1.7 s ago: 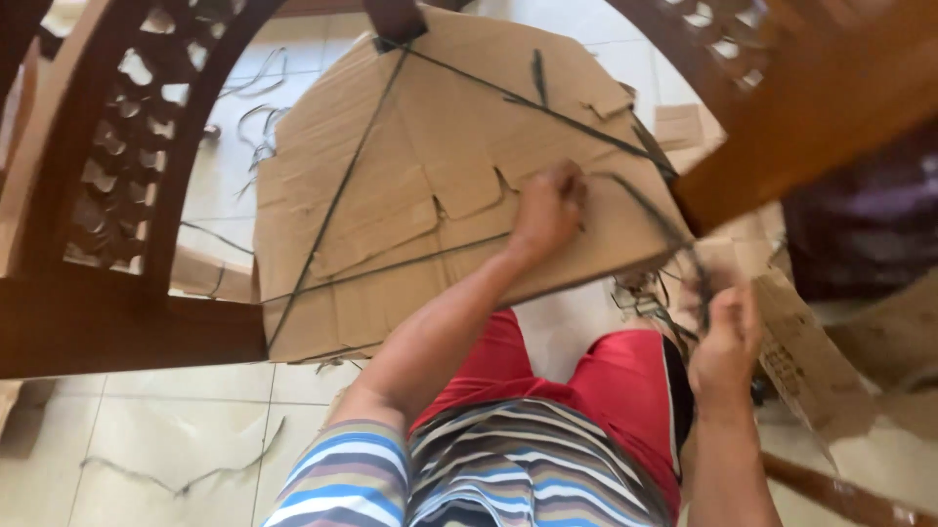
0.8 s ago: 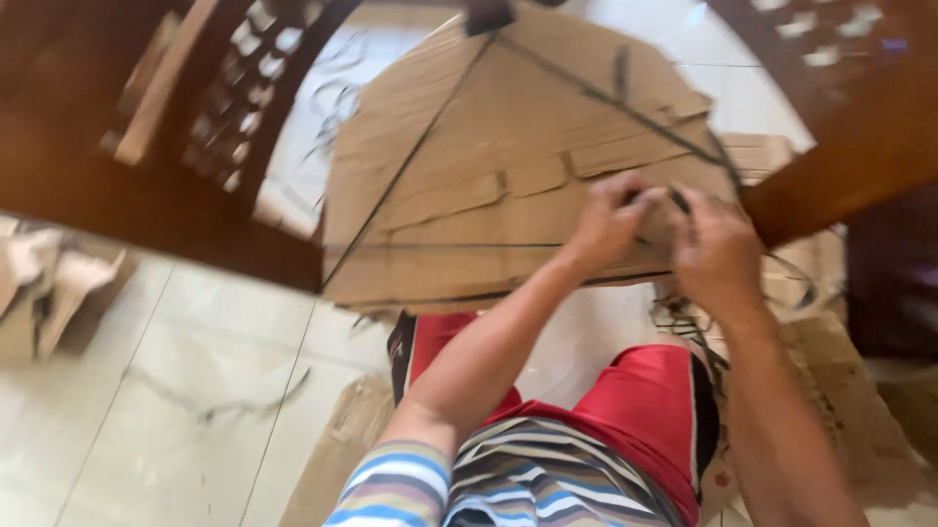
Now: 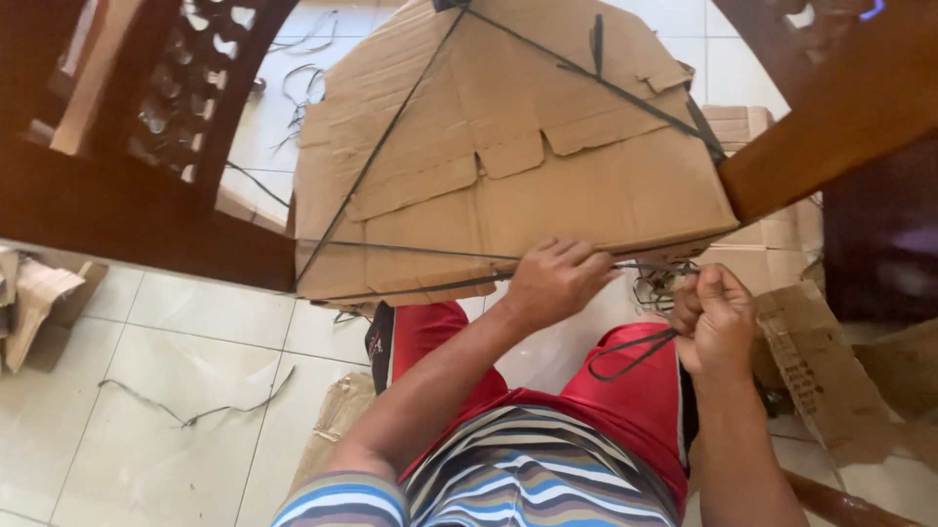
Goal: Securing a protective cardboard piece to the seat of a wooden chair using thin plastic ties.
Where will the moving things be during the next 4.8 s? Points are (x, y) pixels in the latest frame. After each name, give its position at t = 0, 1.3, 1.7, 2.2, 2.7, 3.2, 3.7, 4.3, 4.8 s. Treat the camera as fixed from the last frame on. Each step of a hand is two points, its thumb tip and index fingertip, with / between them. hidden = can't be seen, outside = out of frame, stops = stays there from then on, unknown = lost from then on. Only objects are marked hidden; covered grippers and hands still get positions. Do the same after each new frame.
thin black plastic tie: (645, 268) (648, 125) (650, 120) (654, 130) (644, 125) (643, 142) (631, 138) (642, 116) (640, 121)
left hand: (620, 272)/(608, 265) (645, 109)/(639, 117) (635, 130)/(650, 116) (645, 123)/(646, 129) (639, 135)/(647, 137) (633, 131)/(642, 118) (628, 128)/(631, 129) (617, 133)/(621, 141) (617, 128)/(614, 137)
right hand: (712, 265)/(692, 286) (678, 103)/(679, 125) (664, 103)/(666, 111) (651, 142)/(660, 120) (631, 140)/(638, 146) (614, 167)/(609, 177) (676, 118)/(665, 129) (679, 109)/(667, 125) (632, 152)/(639, 137)

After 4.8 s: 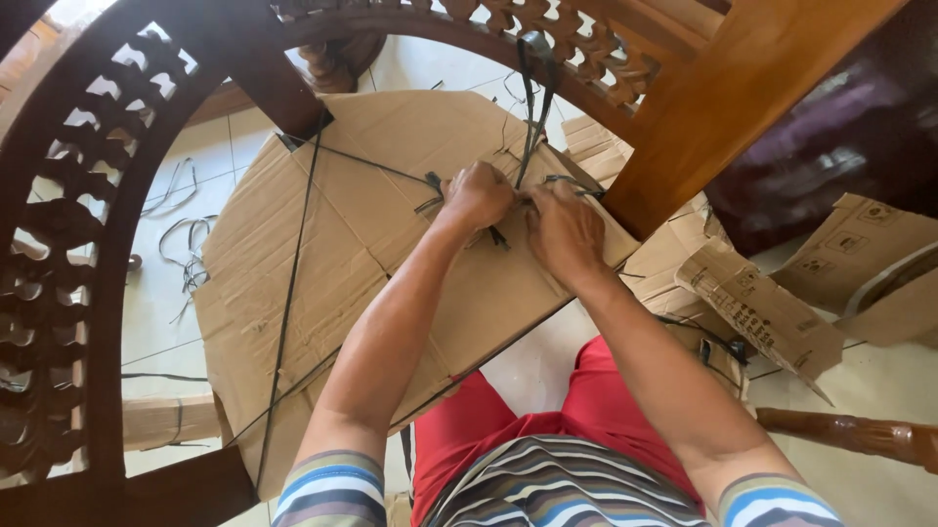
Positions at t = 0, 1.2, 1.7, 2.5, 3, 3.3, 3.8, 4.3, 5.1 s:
thin black plastic tie: (522, 181) (523, 186) (515, 197) (519, 193) (522, 213) (514, 235) (532, 237) (537, 259) (526, 257)
left hand: (505, 194)/(505, 198) (507, 192)/(508, 202) (513, 202)/(506, 196) (515, 216)/(521, 205) (516, 219)/(521, 203) (512, 222)/(519, 201) (510, 219)/(517, 200) (508, 216)/(517, 209) (524, 208)/(501, 206)
right hand: (528, 214)/(527, 198) (513, 214)/(529, 210) (513, 225)/(527, 217) (522, 221)/(532, 213) (546, 235)/(549, 231) (518, 274)/(528, 273) (566, 302)/(571, 276) (580, 386)/(567, 379) (548, 379)/(539, 366)

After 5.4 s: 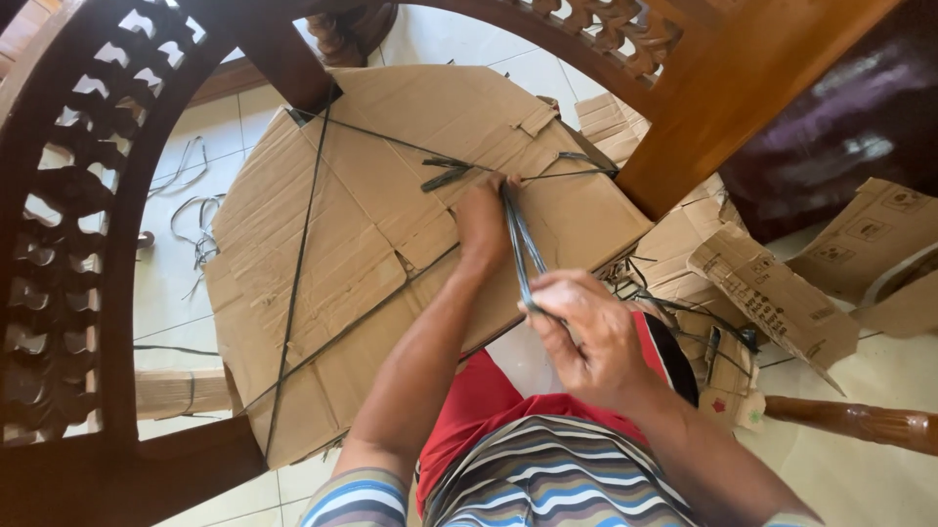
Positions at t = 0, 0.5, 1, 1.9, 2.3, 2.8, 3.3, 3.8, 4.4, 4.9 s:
thin black plastic tie: (519, 227) (480, 171) (472, 176) (498, 185) (500, 180) (518, 185) (516, 187) (525, 178) (547, 206) (555, 186)
left hand: (517, 177)/(515, 188) (506, 171)/(515, 192) (486, 176)/(503, 192) (517, 200)/(498, 166) (505, 196)/(487, 159) (510, 195)/(506, 162) (518, 181)/(517, 163) (510, 190)/(521, 169) (510, 195)/(525, 173) (528, 180)/(529, 177)
right hand: (537, 318)/(526, 315) (541, 191)/(530, 170) (526, 192)/(508, 189) (526, 200)/(521, 189) (537, 191)/(519, 186) (528, 208)/(539, 180) (516, 204)/(553, 157) (549, 182)/(556, 156) (607, 276)/(619, 256) (619, 217)/(612, 222)

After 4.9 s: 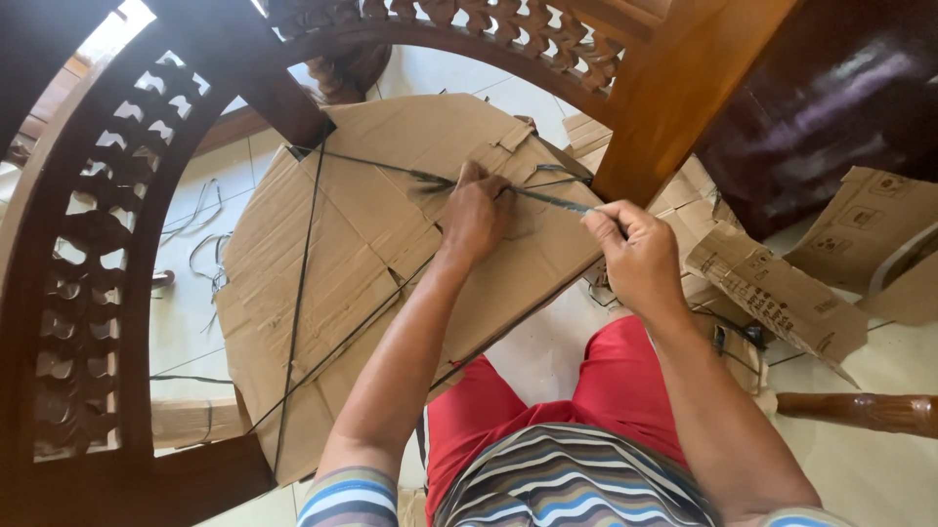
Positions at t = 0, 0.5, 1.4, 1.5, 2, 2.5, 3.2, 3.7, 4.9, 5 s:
thin black plastic tie: (533, 196) (529, 198) (512, 198) (512, 196) (511, 194) (503, 194) (503, 195) (512, 199) (519, 201) (519, 202)
left hand: (511, 193)/(512, 190) (508, 183)/(511, 196) (500, 177)/(507, 189) (500, 176)/(507, 191) (506, 178)/(509, 188) (505, 178)/(508, 185) (502, 173)/(509, 188) (507, 180)/(512, 189) (511, 186)/(510, 188) (514, 187)/(513, 190)
right hand: (591, 219)/(585, 224) (574, 239)/(565, 230) (518, 202)/(511, 194) (518, 198)/(517, 192) (519, 203)/(511, 193) (515, 198)/(514, 187) (514, 190)/(522, 197) (523, 203)/(526, 194) (508, 233)/(523, 241) (512, 231)/(522, 239)

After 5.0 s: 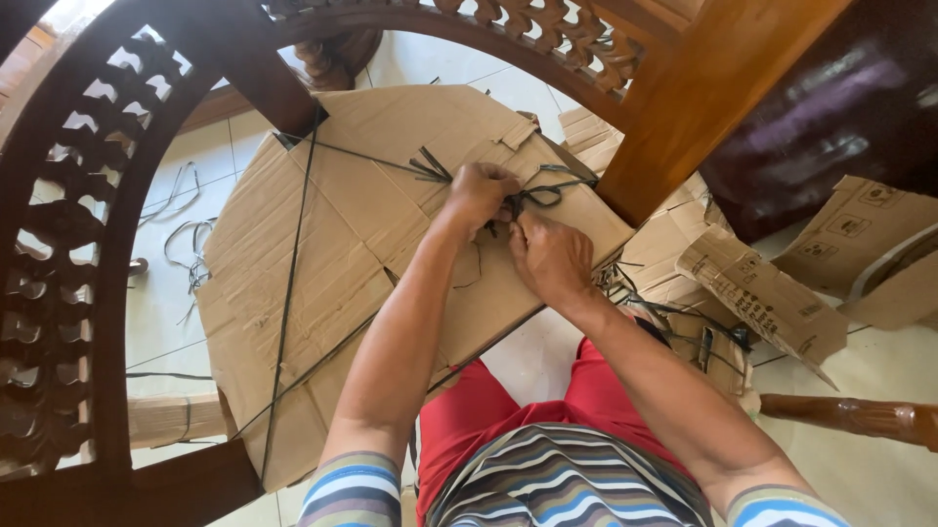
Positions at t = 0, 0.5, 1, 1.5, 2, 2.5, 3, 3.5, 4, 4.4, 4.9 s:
thin black plastic tie: (520, 201) (523, 197) (517, 202) (507, 209) (505, 215) (506, 205) stops
left hand: (518, 185)/(515, 188) (517, 186)/(514, 183) (527, 186)/(523, 190) (502, 174)/(503, 182) (508, 170)/(504, 180) (526, 302)/(485, 235) (473, 311)/(407, 263) (387, 316)/(321, 286) (364, 380)/(319, 361) (361, 367)/(325, 353) (371, 330)/(313, 309)
right hand: (515, 231)/(525, 240) (514, 232)/(522, 237) (513, 233)/(522, 241) (503, 249)/(515, 259) (500, 255)/(515, 263) (522, 243)/(522, 218) (514, 251)/(509, 206) (507, 250)/(515, 195) (534, 249)/(526, 222) (537, 247)/(530, 222) (541, 248)/(533, 223)

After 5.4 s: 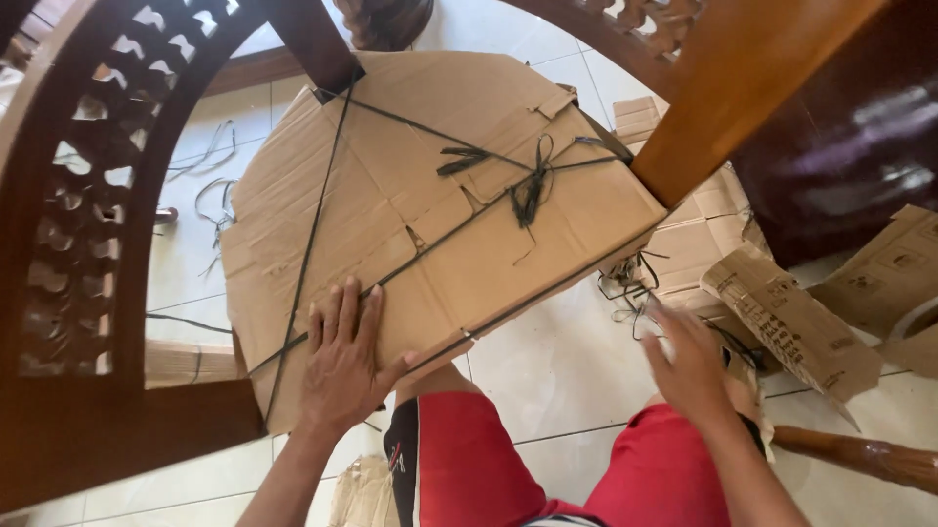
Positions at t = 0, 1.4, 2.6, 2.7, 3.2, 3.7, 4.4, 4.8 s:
carved wooden chair with cardboard-covered seat: (393, 183) (393, 183) (383, 123) (383, 118) (394, 134) (456, 122) (482, 90) (502, 66)
thin black plastic tie: (532, 183) (532, 183) (532, 168) (530, 168) (537, 230) (580, 257) (584, 241) (583, 216)
left hand: (420, 355)/(378, 290) outside outside outside outside outside outside outside
right hand: (646, 335)/(645, 308) outside outside outside outside outside outside outside

